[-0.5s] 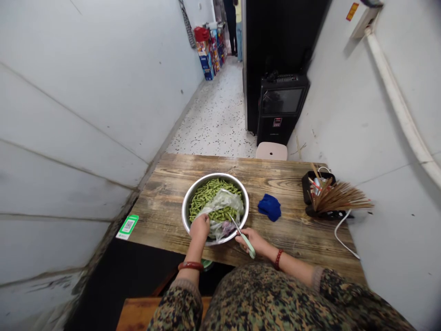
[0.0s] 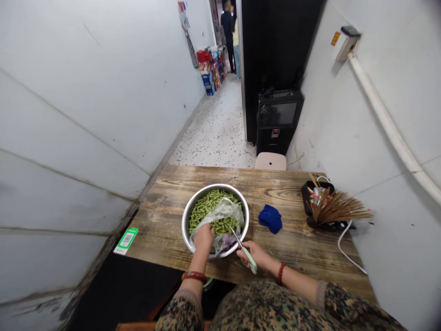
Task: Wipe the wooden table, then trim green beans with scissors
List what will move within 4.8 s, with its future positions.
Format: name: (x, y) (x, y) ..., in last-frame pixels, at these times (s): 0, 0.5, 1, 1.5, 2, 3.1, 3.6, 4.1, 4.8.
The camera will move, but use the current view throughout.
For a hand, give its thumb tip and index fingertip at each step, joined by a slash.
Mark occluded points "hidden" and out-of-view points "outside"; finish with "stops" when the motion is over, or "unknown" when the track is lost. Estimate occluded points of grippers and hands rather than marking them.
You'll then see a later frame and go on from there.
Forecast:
handful of green bean pods: hidden (206, 232) (204, 232) (209, 236) (210, 240) (210, 241) (213, 240) stops
left hand: (214, 228)/(214, 230) (214, 227)/(211, 232) (209, 227)/(208, 227) (213, 231)/(215, 227) (216, 234)/(217, 232) (216, 235)/(217, 238) (216, 238)/(219, 236) (221, 238)/(221, 240) (223, 238)/(224, 241)
right hand: (234, 254)/(236, 253) (236, 253)/(237, 252) (233, 253)/(233, 249) (233, 254)/(233, 244) (233, 254)/(232, 247) (235, 257)/(234, 252) (234, 264)/(230, 244) stops

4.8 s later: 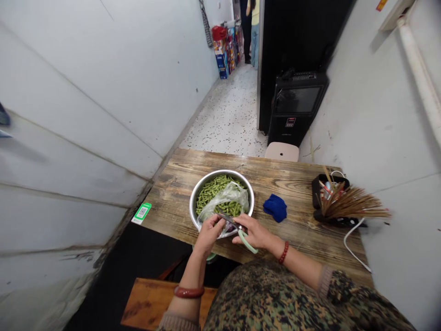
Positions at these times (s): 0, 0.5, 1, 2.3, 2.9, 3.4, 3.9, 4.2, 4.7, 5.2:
handful of green bean pods: (218, 220) (223, 221) (215, 224) (223, 220) (223, 225) (200, 223) (194, 199) hidden hidden hidden
left hand: (226, 219)/(227, 222) (230, 219)/(227, 224) (219, 214)/(217, 216) (228, 214)/(225, 218) (229, 216)/(225, 220) (202, 214)/(201, 217) (197, 195)/(196, 193) (223, 211)/(223, 210) (224, 209)/(223, 210) (221, 214)/(221, 210)
right hand: (233, 243)/(230, 225) (234, 239)/(232, 229) (238, 232)/(238, 223) (227, 235)/(227, 226) (228, 235)/(227, 231) (237, 225)/(238, 229) (235, 237)/(237, 232) (235, 236)/(237, 235) (236, 239)/(236, 232) (237, 235)/(236, 224)

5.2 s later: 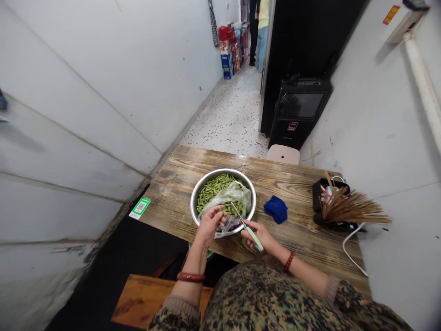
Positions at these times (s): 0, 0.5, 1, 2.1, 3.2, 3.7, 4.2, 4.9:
handful of green bean pods: (221, 215) (220, 215) (222, 216) (226, 218) (218, 218) (225, 204) (215, 209) (221, 220)
left hand: (225, 211)/(224, 208) (225, 212)/(224, 212) (226, 214)/(225, 211) (233, 216)/(228, 217) (222, 209)/(221, 212) (226, 204)/(229, 202) (224, 208)/(221, 210) (223, 215)/(224, 213)
right hand: (240, 233)/(238, 223) (241, 231)/(238, 219) (240, 235)/(236, 221) (237, 242)/(234, 221) (239, 233)/(237, 231) (241, 234)/(240, 233) (242, 236)/(241, 230) (239, 235)/(237, 225)

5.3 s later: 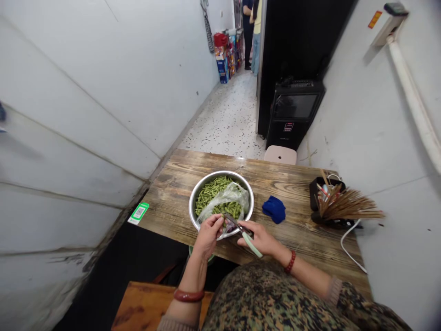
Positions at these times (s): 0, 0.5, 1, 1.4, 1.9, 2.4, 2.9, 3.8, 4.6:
left hand: (225, 218)/(226, 218) (230, 220)/(232, 222) (230, 221)/(231, 225) (224, 220)/(223, 219) (221, 216)/(217, 215) (228, 218)/(223, 218) (229, 218)/(225, 219) (219, 218)/(216, 218) (228, 214)/(224, 213)
right hand: (238, 243)/(234, 225) (238, 244)/(235, 221) (237, 243)/(234, 224) (238, 235)/(236, 225) (237, 242)/(235, 227) (233, 240)/(231, 225) (232, 240)/(230, 226) (231, 233)/(232, 232) (236, 234)/(238, 234)

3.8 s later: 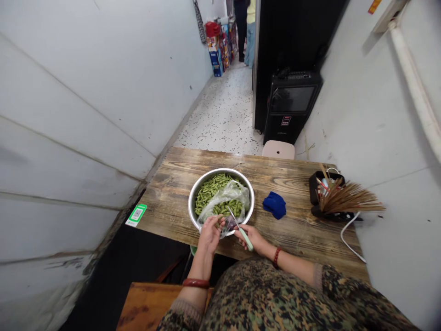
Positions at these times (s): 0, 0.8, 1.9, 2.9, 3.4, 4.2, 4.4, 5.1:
handful of green bean pods: hidden hidden (223, 213) hidden hidden (214, 223) (214, 221) (218, 221)
left hand: (220, 218)/(217, 218) (229, 213)/(225, 212) (229, 212)/(224, 213) unknown
right hand: (233, 233)/(234, 231) (239, 233)/(240, 232) (241, 230)/(238, 224) (238, 241)/(234, 219) (233, 242)/(230, 224) (237, 237)/(232, 227) (238, 240)/(234, 226) (232, 244)/(229, 228)

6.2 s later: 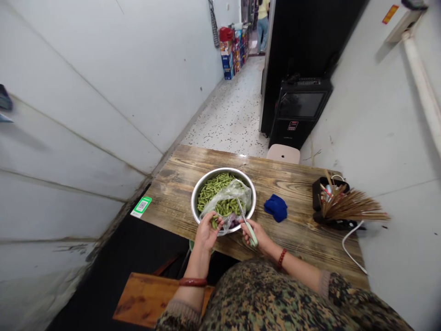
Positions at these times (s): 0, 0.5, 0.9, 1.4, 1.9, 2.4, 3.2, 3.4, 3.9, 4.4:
scissors with pale green handles: (246, 222) (246, 226) (245, 225) (242, 227) (239, 230) (239, 232) (244, 224) (243, 224) stops
handful of green bean pods: hidden hidden (226, 206) (216, 215) (221, 218) (220, 222) (220, 223) (220, 222) (220, 216) (225, 216)
left hand: (216, 212)/(215, 215) (225, 199)/(225, 198) (228, 201)/(227, 202) (221, 208)/(219, 209) (228, 215)/(224, 215) (230, 218)/(224, 221) (225, 215)/(222, 215) (224, 212)/(221, 213) (225, 211)/(223, 208) (231, 214)/(227, 213)
right hand: (240, 224)/(238, 224) (239, 228)/(239, 228) (239, 228)/(239, 228) (235, 232)/(235, 228) (232, 237)/(229, 229) (232, 240)/(230, 231) (238, 228)/(237, 225) (238, 228)/(236, 225) (235, 236)/(232, 225) (235, 233)/(231, 223)

